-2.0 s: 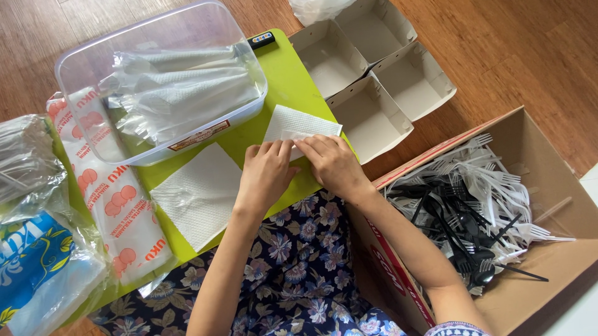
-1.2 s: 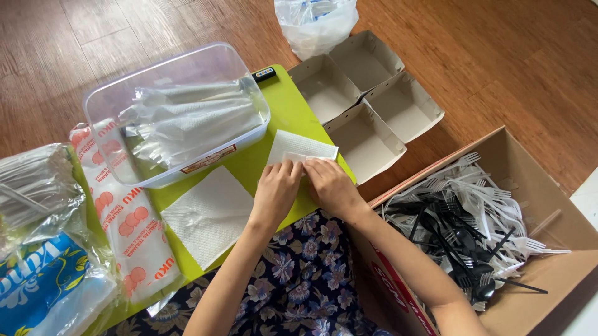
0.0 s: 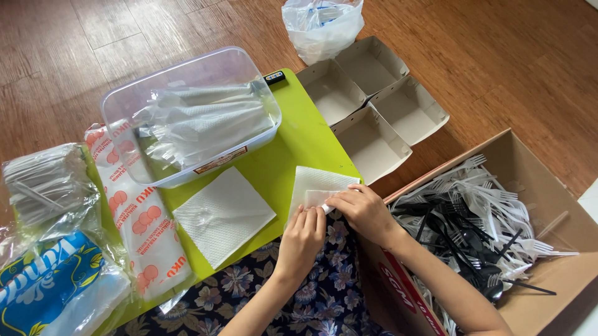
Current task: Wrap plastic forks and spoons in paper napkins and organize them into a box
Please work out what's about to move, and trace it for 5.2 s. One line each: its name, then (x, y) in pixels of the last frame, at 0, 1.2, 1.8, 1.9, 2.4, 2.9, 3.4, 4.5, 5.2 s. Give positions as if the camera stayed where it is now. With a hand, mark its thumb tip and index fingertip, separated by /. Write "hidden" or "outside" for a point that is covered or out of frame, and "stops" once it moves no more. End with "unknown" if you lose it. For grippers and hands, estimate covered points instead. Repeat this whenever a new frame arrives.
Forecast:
white napkin rolled around clear cutlery: (320, 193) (306, 195) (307, 192) (308, 191) (308, 190) (305, 185) (301, 184) (278, 218) (242, 268)
left hand: (312, 218)/(319, 209) (294, 209)/(287, 208) (288, 202)/(297, 205) (290, 208)/(299, 207) (292, 203)/(295, 198) (281, 185)/(288, 187) (288, 198)/(292, 194) (284, 230)/(280, 210) (237, 281)/(243, 260)
right hand: (341, 204)/(328, 202) (329, 196)/(328, 195) (331, 215)/(331, 196) (333, 211)/(331, 195) (337, 193)/(327, 188) (335, 189)/(328, 185) (333, 186)/(328, 182) (312, 239)/(302, 227) (281, 277)/(265, 271)

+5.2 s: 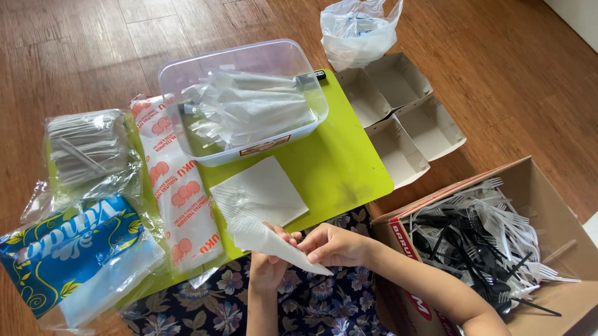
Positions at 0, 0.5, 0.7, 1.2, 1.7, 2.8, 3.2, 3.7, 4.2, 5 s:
white napkin rolled around clear cutlery: (276, 245) (283, 238) (287, 232) (312, 225) (304, 241) (307, 258) (340, 231) (365, 213) (354, 203) (331, 240)
clear plastic sleeve: hidden hidden hidden hidden hidden (193, 259) (209, 257) (234, 237) (253, 245) (317, 269)
left hand: (275, 256)/(278, 238) (279, 243)/(270, 240) (288, 239)/(280, 230) (311, 243)/(306, 235) (296, 260)/(295, 249) (202, 274)/(196, 270) (208, 277)/(183, 300) (266, 244)/(267, 251) (306, 241)/(304, 236) (316, 265)/(317, 267)
right hand: (312, 259)/(295, 252) (303, 257)/(293, 255) (308, 237)/(301, 231) (320, 237)/(314, 222) (302, 256)/(290, 212) (316, 260)/(307, 207) (355, 229)/(356, 171) (382, 216)/(409, 164) (360, 208)/(385, 160) (334, 254)/(324, 198)

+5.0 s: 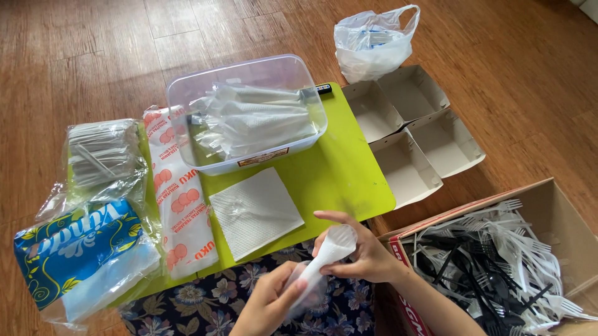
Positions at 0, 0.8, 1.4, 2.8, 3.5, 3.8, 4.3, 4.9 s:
white napkin rolled around clear cutlery: (323, 257) (312, 267) (308, 276) (309, 276) (301, 266) (295, 292) (273, 254) (267, 251)
clear plastic sleeve: (308, 285) (305, 284) (306, 282) (306, 279) (297, 270) (290, 297) (269, 255) (261, 253)
left hand: (306, 281)/(309, 283) (325, 274)/(326, 257) (316, 258)/(318, 241) (308, 258)/(314, 246) (306, 255)/(306, 238) (311, 255)/(316, 246) (200, 279)/(268, 244) (254, 256)/(253, 237)
right hand: (324, 272)/(317, 213) (320, 248)/(309, 236) (327, 248)/(320, 241) (316, 263)/(327, 261) (314, 255)/(307, 253) (312, 257)/(304, 255) (319, 236)/(316, 228) (322, 238)/(313, 233)

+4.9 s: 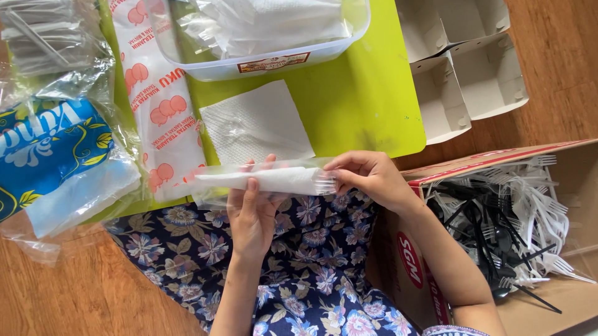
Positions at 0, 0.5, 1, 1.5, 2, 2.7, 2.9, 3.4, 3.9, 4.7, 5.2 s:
white napkin rolled around clear cutlery: (268, 180) (268, 178) (272, 190) (262, 192) (269, 174) outside outside stops
clear plastic sleeve: (262, 182) (261, 180) (268, 187) (260, 185) (262, 169) outside outside stops
white square paper napkin: (257, 129) (257, 129) (257, 129) (257, 129) (257, 129) (257, 129) (257, 129) (257, 129) (255, 120) (247, 113) (240, 92)
clear plastic fork and spoon set: (249, 132) (249, 132) (249, 132) (249, 132) (249, 132) (249, 132) (249, 132) (249, 132) (245, 120) (239, 111) (233, 90)
left hand: (253, 184)/(252, 163) (255, 185)/(248, 157) (258, 187)/(244, 160) (262, 183)/(252, 158) (235, 158)/(247, 147) (167, 149)/(177, 118) (166, 150)/(179, 120) (150, 155)/(157, 126) (280, 169)/(265, 136) (288, 166)/(267, 123) (282, 154)/(257, 104)
right hand: (334, 173)/(324, 166) (330, 183)/(326, 164) (331, 184)/(328, 174) (322, 189)/(317, 178) (323, 163)/(320, 153) outside outside outside (286, 132)/(288, 114) (272, 124)/(274, 99) (262, 104)/(258, 76)

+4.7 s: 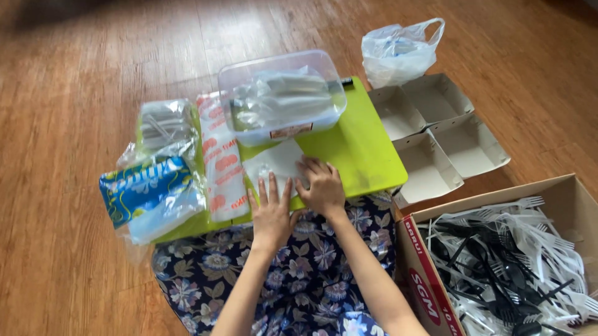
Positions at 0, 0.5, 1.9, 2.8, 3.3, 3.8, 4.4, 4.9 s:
white square paper napkin: (278, 171) (273, 158) (303, 161) stops
clear plastic fork and spoon set: (272, 171) (268, 158) (299, 164) (299, 165) (303, 163) (304, 171) (301, 167) (294, 166)
left hand: (306, 209)/(291, 178) (302, 202)/(284, 166) (285, 184)/(274, 153) (286, 183)/(282, 162) (291, 181)/(289, 166) (288, 179)/(291, 167) (288, 178)/(281, 154) (285, 181)/(273, 150)
right hand: (294, 180)/(295, 164) (287, 167)/(285, 150) (313, 201)/(308, 196) (313, 199)/(310, 196) (312, 199)/(310, 196) (312, 200)/(310, 196) (315, 199)/(315, 193) (303, 166)/(297, 155)

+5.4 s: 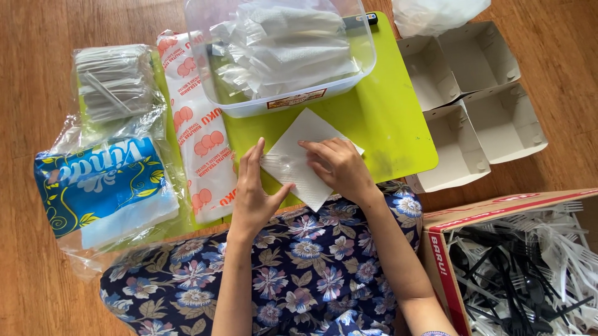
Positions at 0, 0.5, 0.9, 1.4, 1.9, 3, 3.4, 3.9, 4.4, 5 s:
white square paper napkin: (311, 159) (312, 158) (312, 157) (309, 151) (305, 148) (308, 141) (309, 139) (310, 139) (312, 172) (311, 175)
left hand: (292, 186)/(261, 137) (295, 187)/(272, 143) (293, 186)/(275, 146) (288, 176)/(277, 150) (280, 176)/(281, 158) (283, 168)/(279, 161) (312, 172)/(316, 158) (314, 179)/(309, 157) (296, 206)/(309, 186) (294, 215)/(305, 202)
right hand: (309, 163)/(301, 146) (344, 167)/(343, 157) (323, 202)/(315, 193) (321, 175)/(319, 173) (316, 150)/(313, 146) (298, 151)/(314, 150) (311, 169)/(313, 158) (318, 174)/(310, 155) (325, 194)/(317, 185) (333, 192)/(325, 195)

